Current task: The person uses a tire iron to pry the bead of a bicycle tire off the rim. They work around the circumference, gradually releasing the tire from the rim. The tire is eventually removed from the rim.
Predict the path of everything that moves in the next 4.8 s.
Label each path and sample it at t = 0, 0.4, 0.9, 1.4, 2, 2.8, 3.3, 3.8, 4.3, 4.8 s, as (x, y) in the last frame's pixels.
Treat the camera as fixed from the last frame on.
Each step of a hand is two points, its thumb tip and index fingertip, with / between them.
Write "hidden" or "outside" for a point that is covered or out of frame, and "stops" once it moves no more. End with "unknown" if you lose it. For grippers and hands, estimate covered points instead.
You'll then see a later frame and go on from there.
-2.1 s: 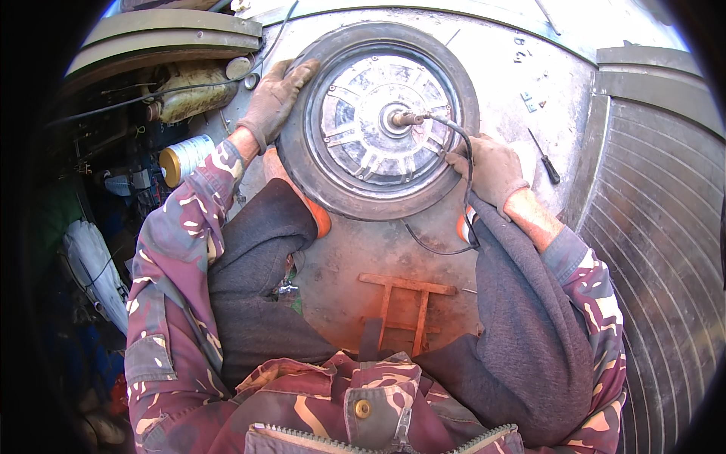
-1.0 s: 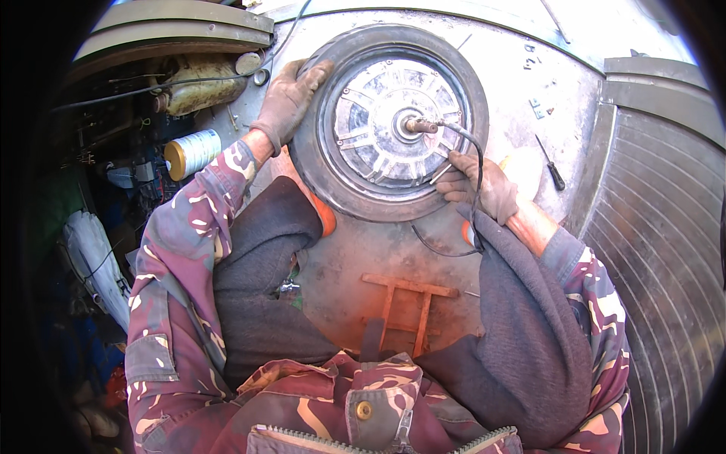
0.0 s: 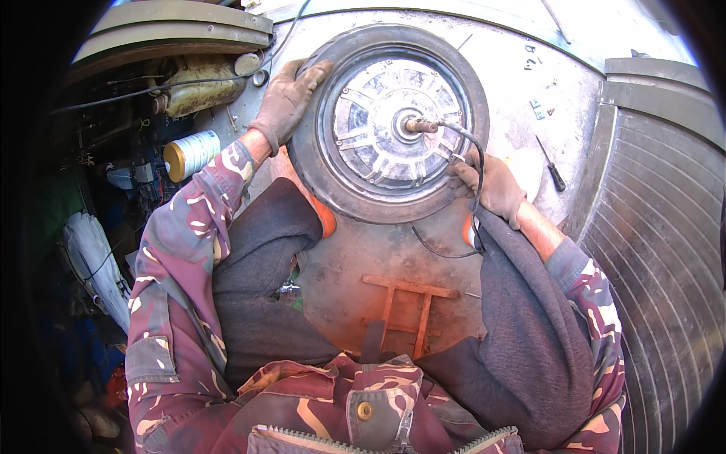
left hand: (321, 76)/(325, 65) (325, 72)/(314, 63) (323, 74)/(313, 64) (322, 71)/(318, 66) (322, 77)/(322, 66) (321, 71)/(319, 65) (319, 78)/(320, 65) (318, 83)/(325, 68) (325, 79)/(317, 66) (310, 79)/(310, 71)
right hand: (455, 165)/(452, 170) (460, 167)/(461, 171) (459, 166)/(463, 168) (463, 166)/(468, 161) (464, 166)/(468, 161) (453, 155)/(449, 174) (459, 157)/(448, 171) (457, 156)/(445, 175) (456, 155)/(442, 173) (450, 152)/(447, 166)

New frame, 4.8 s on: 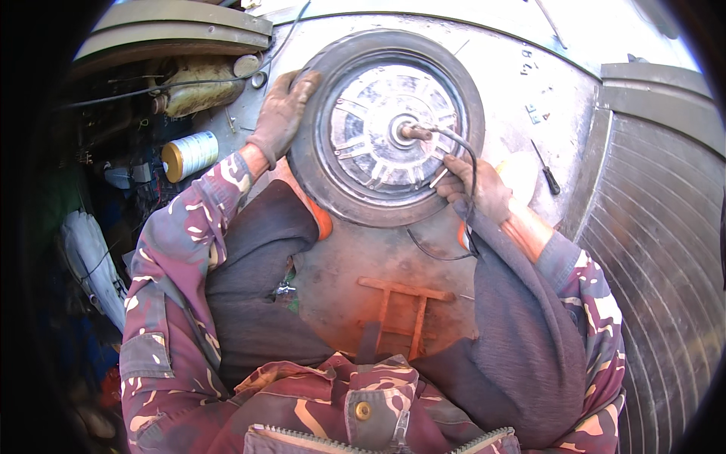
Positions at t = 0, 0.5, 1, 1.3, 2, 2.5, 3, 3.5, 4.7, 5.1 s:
hub motor wheel with tire and cable: (385, 128) (378, 112) stops
small metal hex key: (438, 177) (444, 118) (446, 116) (452, 116) (458, 141) (451, 137) stops
left hand: (308, 83)/(308, 74) (285, 104)/(282, 107) (292, 91)/(296, 89) (299, 99)/(300, 94) (299, 81)/(293, 83) (306, 82)/(287, 83) (307, 81)/(287, 83) (306, 81)/(286, 83) (301, 81)/(301, 81) (305, 80)/(292, 82)
right hand: (446, 155)/(442, 170) (445, 102)/(445, 109) (448, 100)/(445, 105) (453, 98)/(453, 104) (469, 145)/(466, 134) (459, 145)/(456, 133) stops

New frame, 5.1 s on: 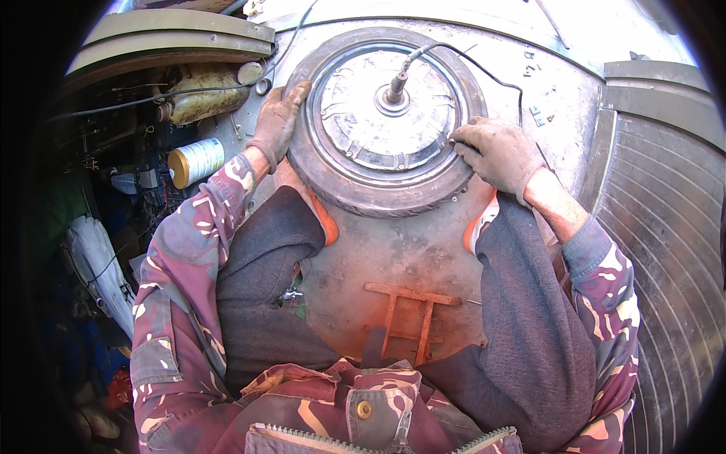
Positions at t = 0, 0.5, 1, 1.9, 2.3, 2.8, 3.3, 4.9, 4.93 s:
small metal hex key: (451, 141) (451, 140) (450, 139) (447, 139) (448, 140) (448, 156) (448, 133) (437, 111) (437, 111)
right hand: (460, 148)/(457, 139) (460, 147)/(458, 138) (463, 146)/(462, 138) (455, 146)/(462, 145) (450, 146)/(461, 150) (444, 172)/(455, 164) (428, 148)/(459, 137) (444, 108)/(438, 100) (445, 109)/(439, 100)

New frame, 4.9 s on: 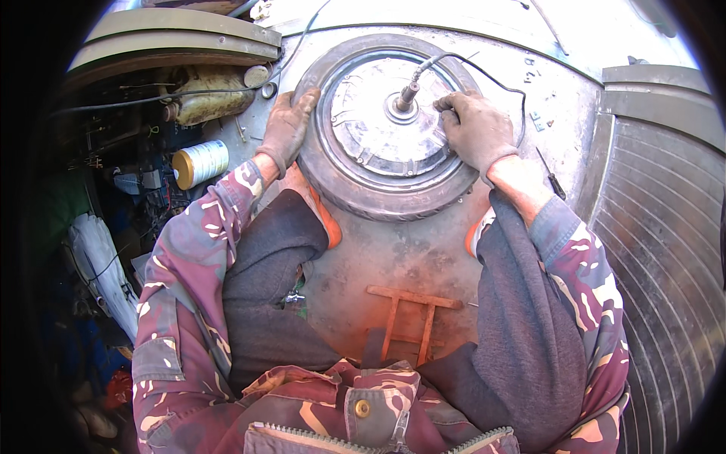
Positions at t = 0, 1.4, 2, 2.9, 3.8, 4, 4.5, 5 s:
small metal hex key: (440, 117) (455, 146) stops
right hand: (448, 115)/(442, 106) (453, 154)/(475, 142) (452, 154)/(478, 151) (454, 153)/(482, 157) (455, 153)/(479, 161) (459, 154)/(477, 159) (467, 157)/(473, 156) (469, 157)/(473, 152)

